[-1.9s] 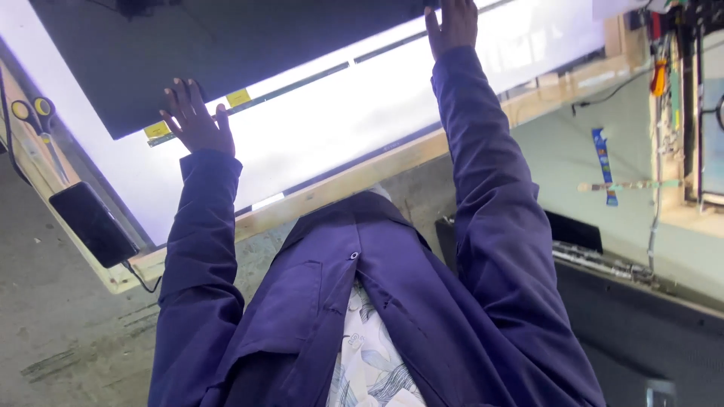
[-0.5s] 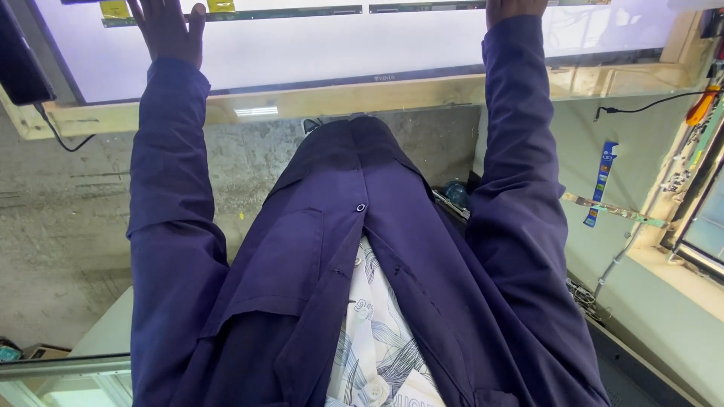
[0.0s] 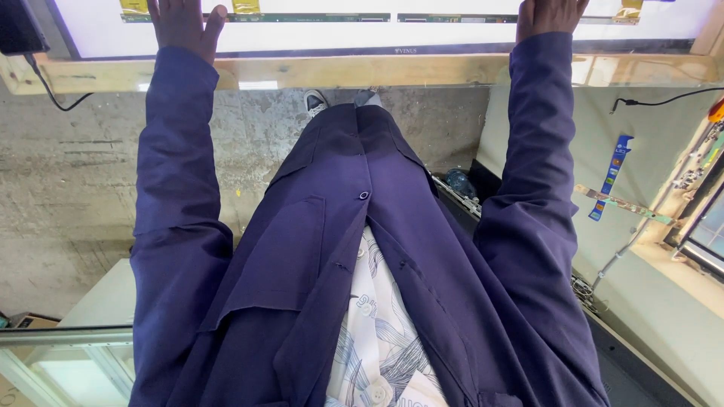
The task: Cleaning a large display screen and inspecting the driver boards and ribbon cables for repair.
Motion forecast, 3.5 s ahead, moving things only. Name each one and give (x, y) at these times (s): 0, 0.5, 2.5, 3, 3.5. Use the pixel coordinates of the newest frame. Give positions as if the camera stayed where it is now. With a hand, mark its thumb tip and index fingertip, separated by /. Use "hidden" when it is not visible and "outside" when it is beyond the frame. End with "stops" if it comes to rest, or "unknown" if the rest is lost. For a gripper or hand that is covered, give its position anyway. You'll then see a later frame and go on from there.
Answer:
large black display panel with driver boards: hidden (355, 24) (315, 57) (248, 42) outside
left hand: (217, 1)/outside (228, 45)/outside (244, 83)/(207, 34) (238, 67)/(198, 18) (238, 50)/outside

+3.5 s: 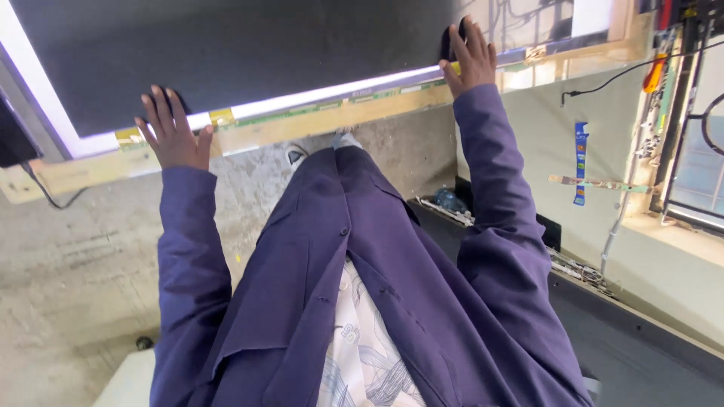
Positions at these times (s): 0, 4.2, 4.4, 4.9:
large black display panel with driver boards: (300, 47) outside stops
left hand: (215, 125)/(170, 90) (319, 16)/(300, 17) outside (437, 14)/outside
right hand: (446, 60)/(455, 24) outside outside (442, 2)/outside

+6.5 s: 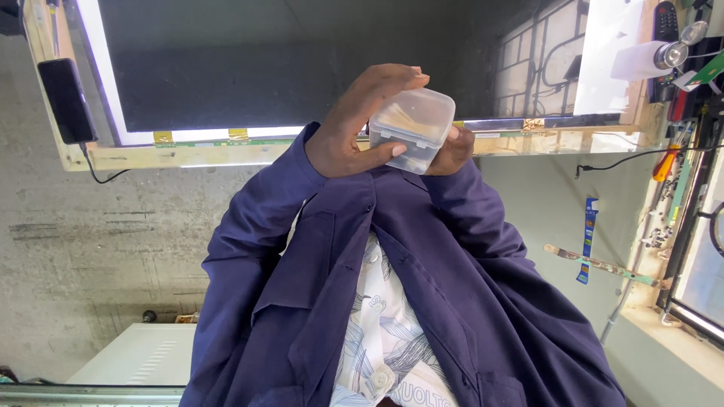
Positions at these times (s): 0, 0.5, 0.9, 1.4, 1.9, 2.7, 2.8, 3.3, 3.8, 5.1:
clear plastic cotton swab box: (411, 128) (396, 114) (401, 115) (387, 106) (386, 95) (389, 108) (389, 108) (390, 112) (397, 94) (449, 11)
left hand: (405, 144)/(421, 79) (393, 127)/(384, 70) (393, 129)/(390, 69) (361, 107)/(374, 65) (378, 120)/(373, 62) (379, 126)/(375, 77) (381, 128)/(377, 79) (379, 125)/(379, 79) (362, 84)/(377, 54) (454, 26)/outside
right hand: (435, 145)/(404, 75) (381, 132)/(411, 86) (382, 128)/(422, 89) (389, 148)/(434, 95) (419, 99)/(417, 96) (412, 115)/(420, 120) (414, 118)/(419, 126) (416, 118)/(416, 118) (501, 73)/(495, 71) (444, 35)/outside

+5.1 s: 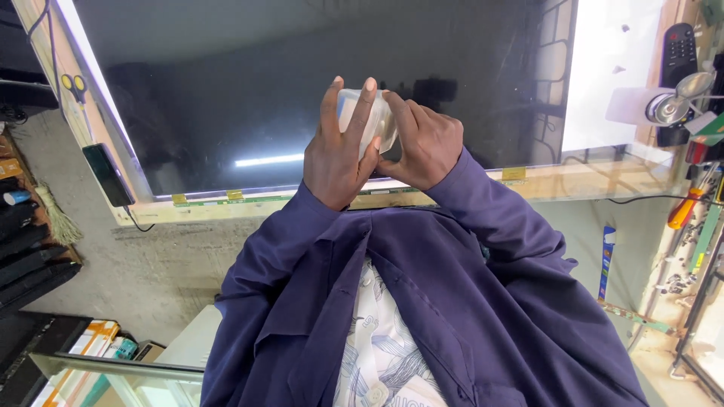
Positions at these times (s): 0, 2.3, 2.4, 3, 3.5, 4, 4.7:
cotton swab: hidden hidden (361, 47) (382, 240) (479, 233) (613, 215) (696, 215)
solvent dispenser bottle with metal cap: (643, 106) (643, 106) (643, 106) (643, 106) (643, 106) (643, 106) (671, 192)
left hand: (374, 135)/(367, 86) (333, 139)/(331, 125) (333, 146)/(327, 133) (380, 233)/(375, 228) (410, 215)/(413, 206) (608, 125)/(644, 80) (654, 203)/(673, 175)
right hand: (370, 138)/(387, 91) outside (388, 21)/outside (375, 246)/(383, 207) (476, 233)/(470, 224) (620, 224)/(607, 216) (685, 227)/(695, 217)

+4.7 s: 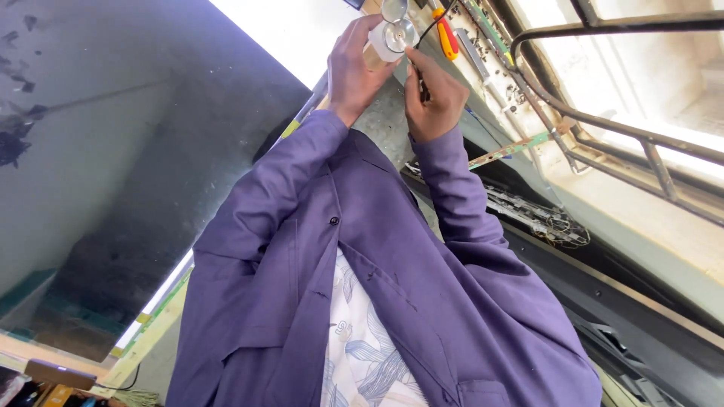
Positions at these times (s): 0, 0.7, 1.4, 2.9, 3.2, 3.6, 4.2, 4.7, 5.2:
cotton swab: (408, 50) (407, 38) (405, 39) (217, 240) (217, 241) (209, 246) stops
solvent dispenser bottle with metal cap: (388, 41) (390, 38) (392, 37) (232, 179) stops
left hand: (404, 55)/(383, 21) (408, 52)/(385, 15) (414, 60)/(383, 15) (215, 252)/(209, 250) (219, 249)/(214, 246) (216, 264)/(217, 247) (209, 268)/(212, 249) (208, 268)/(212, 248) (215, 264)/(214, 247)
right hand: (413, 67)/(409, 52) (414, 55)/(407, 39) (411, 57)/(406, 39) (222, 243)/(217, 241) (222, 241)/(215, 241) (214, 251)/(208, 247) (218, 245)/(210, 247) stops

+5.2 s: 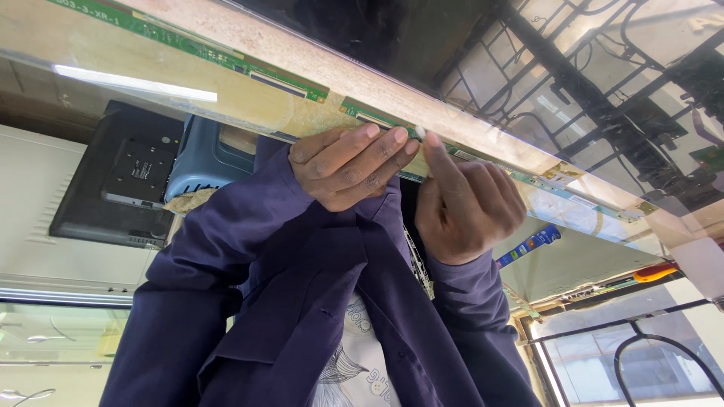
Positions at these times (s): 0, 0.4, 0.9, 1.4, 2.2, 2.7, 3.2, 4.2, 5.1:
cotton swab: (424, 136) (564, 159) outside outside (351, 135) (125, 30) (127, 13) outside (154, 22)
left hand: (381, 170)/(418, 147) (364, 183)/(391, 140) (476, 132)/(491, 84) (463, 148)/(467, 99) (209, 158)/(243, 119) (107, 91)/(102, 3) (109, 82)/outside (116, 86)/(104, 11) (116, 97)/(113, 16)
right hand: (449, 164)/(432, 139) (558, 186)/(560, 156) outside outside (362, 169)/(376, 136) (157, 68)/(137, 38) (164, 32)/(111, 11) (134, 9)/outside (207, 37)/(133, 19)

